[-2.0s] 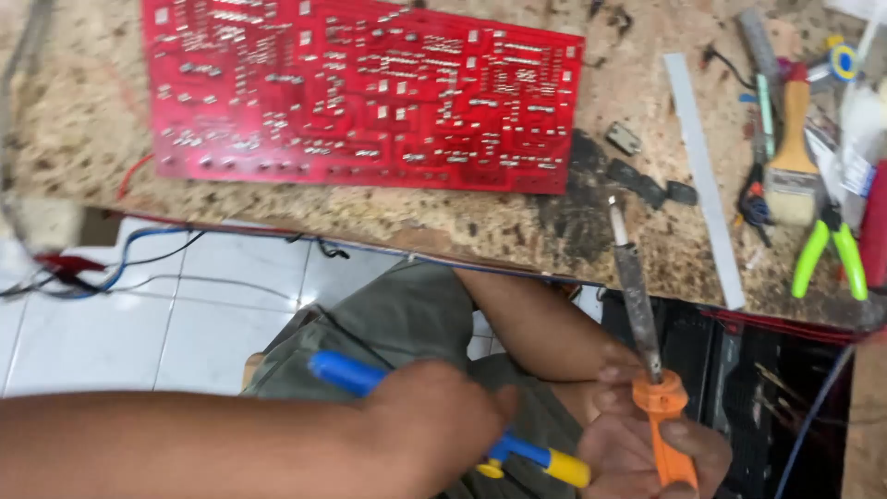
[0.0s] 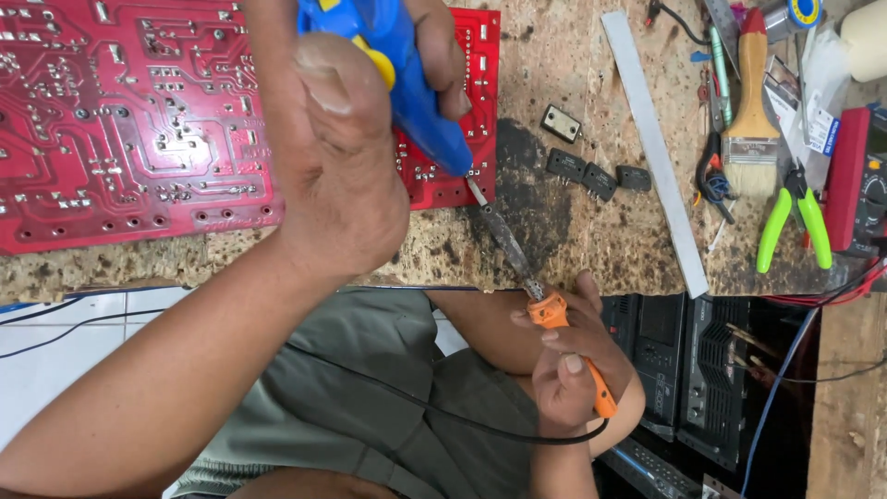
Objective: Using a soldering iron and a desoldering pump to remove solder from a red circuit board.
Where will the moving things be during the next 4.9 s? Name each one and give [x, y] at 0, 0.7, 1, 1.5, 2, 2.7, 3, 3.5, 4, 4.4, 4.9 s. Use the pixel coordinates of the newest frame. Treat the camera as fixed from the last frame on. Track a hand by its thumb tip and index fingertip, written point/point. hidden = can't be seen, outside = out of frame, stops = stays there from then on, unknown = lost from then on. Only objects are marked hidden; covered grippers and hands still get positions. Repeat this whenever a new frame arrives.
orange-handled soldering iron: [541, 298] [621, 311] [652, 356] [476, 453] [549, 314] [524, 288] [525, 289] [523, 290] [525, 290] [525, 291] [558, 304]
blue and yellow desoldering pump: [381, 55] [267, 149] [345, 486] [308, 495] [379, 438] [324, 258] [322, 257] [171, 283] [336, 63] [384, 57] [339, 71]
left hand: [406, 44]/[446, 68] [496, 327]/[448, 154] outside/[371, 456] [414, 461]/[384, 469] [393, 469]/[393, 439] [382, 256]/[361, 217] [380, 253]/[358, 220] [292, 277]/[303, 261] outside/[373, 50] [340, 41]/[404, 55] [369, 177]/[404, 134]
right hand: [574, 351]/[545, 339] [654, 393]/[638, 354] [663, 462]/[622, 405] outside/[470, 476] [592, 398]/[555, 368] [567, 340]/[531, 322] [567, 341]/[529, 326] [564, 341]/[527, 330] [565, 343]/[531, 331] [564, 343]/[531, 331] [612, 366]/[579, 347]

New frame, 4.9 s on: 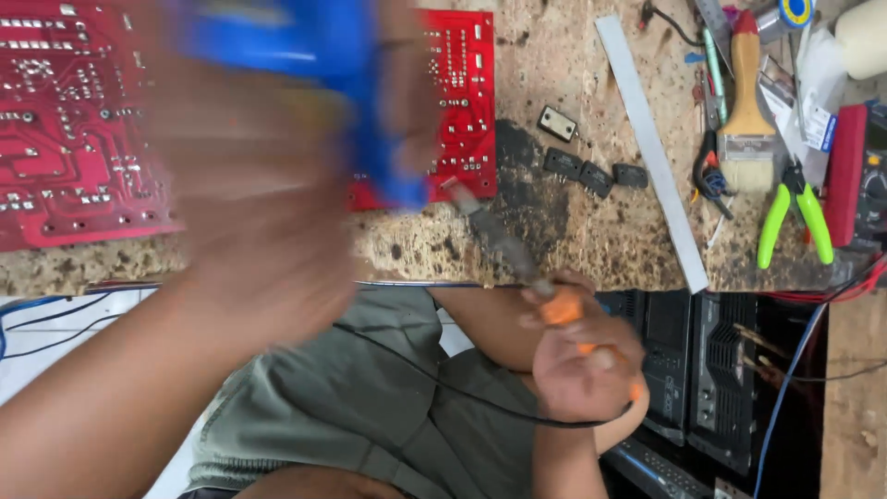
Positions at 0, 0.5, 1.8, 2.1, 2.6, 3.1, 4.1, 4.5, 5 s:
orange-handled soldering iron: [549, 294] [535, 408] [516, 282] [515, 285] [515, 283] [519, 282] [537, 252] [500, 267] [643, 256]
blue and yellow desoldering pump: [312, 49] [374, 476] [323, 276] [328, 269] [327, 268] [168, 251] [189, 84] [141, 115] [96, 143]
left hand: [331, 131]/[380, 114] outside/[381, 447] [373, 271]/[362, 215] [377, 266]/[372, 222] [377, 264]/[365, 221] [153, 282]/[207, 213] [122, 75]/[250, 37] outside/[140, 27] outside/[92, 59]
right hand: [602, 353]/[569, 336] [595, 496]/[571, 460] [556, 333]/[524, 315] [553, 334]/[518, 321] [554, 332]/[520, 321] [556, 330]/[525, 322] [483, 320]/[520, 307] [455, 317]/[485, 318] [594, 316]/[604, 303]

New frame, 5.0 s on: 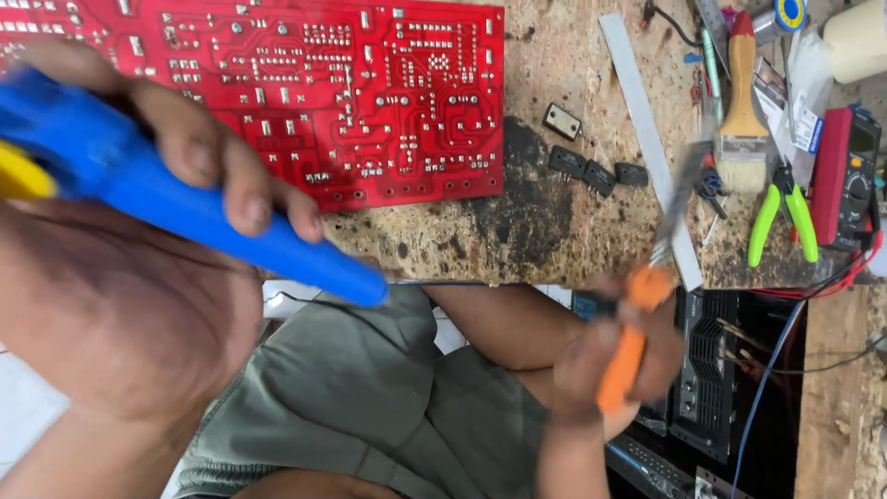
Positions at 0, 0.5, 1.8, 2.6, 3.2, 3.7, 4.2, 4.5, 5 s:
orange-handled soldering iron: [656, 266] [527, 290] [525, 287] [596, 290] [483, 433] [536, 338] [518, 288] stops
blue and yellow desoldering pump: [118, 164] [276, 184] [379, 64] [129, 177] outside [375, 446] [309, 283] [318, 272] [174, 233]
left hand: outside/[108, 69] [223, 162]/[301, 162] outside/[403, 35] [371, 302]/[358, 275] outside/[382, 472] [382, 478]/[400, 427] [368, 283]/[369, 203] [368, 270]/[372, 201] [324, 207]/[340, 164]
right hand: [606, 325]/[615, 311] [562, 340]/[537, 332] [562, 334]/[534, 327] [637, 358]/[614, 336] outside [507, 396]/[488, 330] [565, 338]/[530, 320] stops

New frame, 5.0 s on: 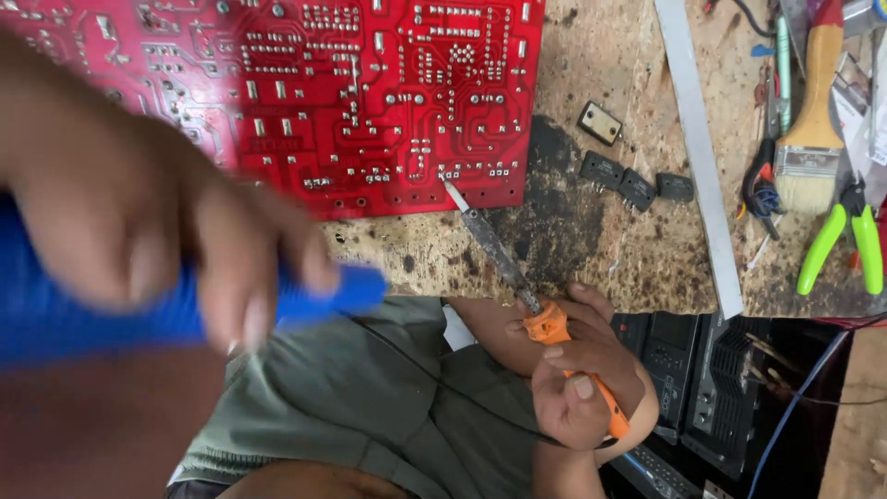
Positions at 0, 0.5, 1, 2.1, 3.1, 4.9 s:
orange-handled soldering iron: [538, 310] [537, 309] [540, 321] [409, 464] [507, 302] [507, 300]
blue and yellow desoldering pump: [83, 305] [274, 61] [303, 141] [333, 482] [256, 300] [195, 61]
left hand: [290, 268]/[326, 192] outside/[354, 45] [370, 212]/[326, 71] [396, 478]/[397, 480] [316, 294]/[318, 198] [233, 29]/[291, 63]
right hand: [584, 370]/[547, 351] [588, 370]/[548, 350] [593, 386]/[555, 364] outside [558, 363]/[518, 344] [555, 360]/[521, 342]

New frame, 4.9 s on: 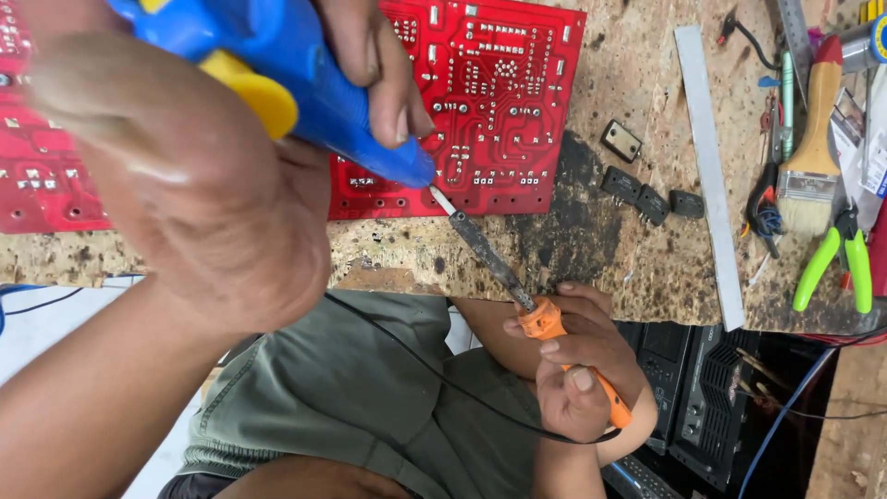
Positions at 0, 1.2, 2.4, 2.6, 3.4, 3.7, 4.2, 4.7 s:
orange-handled soldering iron: [532, 308] [481, 488] [525, 313] [525, 312] [528, 310] [529, 307] [547, 324] [517, 466]
blue and yellow desoldering pump: [270, 69] outside [293, 301] [293, 299] [121, 93] [211, 47] hidden outside
left hand: [311, 43]/[354, 75] [421, 483]/[398, 477] [349, 289]/[348, 203] [349, 289]/[346, 205] [194, 90]/[300, 133] [49, 40]/[303, 64] unknown
right hand: [579, 365]/[544, 348] outside [577, 367]/[537, 350] [578, 367]/[538, 351] [581, 364]/[541, 349] [581, 360]/[540, 346] [618, 392]/[567, 362] outside

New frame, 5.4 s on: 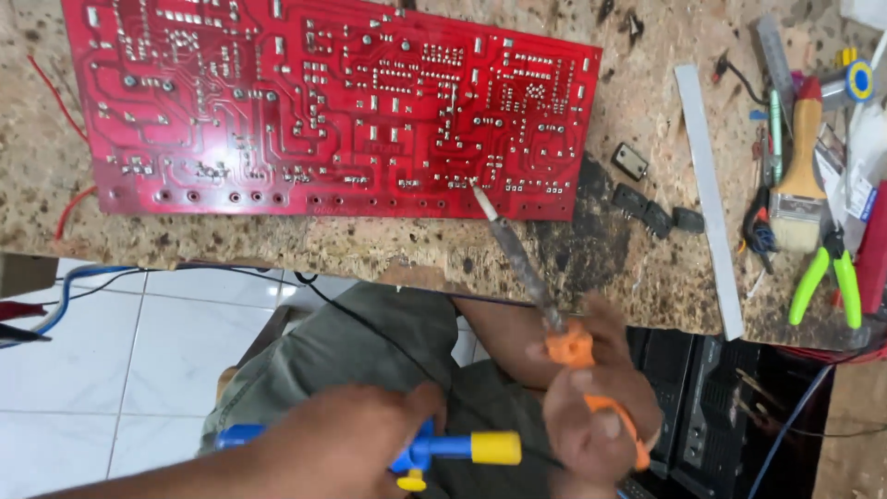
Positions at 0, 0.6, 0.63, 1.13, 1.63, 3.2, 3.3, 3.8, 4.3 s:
orange-handled soldering iron: [560, 328] [543, 302] [542, 302] [544, 301] [547, 301] [577, 355] [555, 398] [436, 434] [518, 310]
blue and yellow desoldering pump: [395, 446] [322, 267] [323, 266] [324, 266] [186, 224] [380, 477] [378, 474] [347, 464] [291, 319]
left hand: [406, 480]/[435, 422] [380, 261]/[366, 169] [380, 260]/[366, 169] [379, 258]/[371, 173] [315, 218]/[322, 241] outside/[428, 423] outside/[404, 434] [412, 465]/[403, 476] [339, 375]/[351, 312]
right hand: [611, 412]/[570, 386] [591, 352]/[555, 333] [591, 352]/[555, 333] [596, 349]/[557, 334] [599, 352]/[559, 335] [623, 425]/[579, 409] outside/[580, 449] outside/[453, 497] [571, 367]/[532, 346]

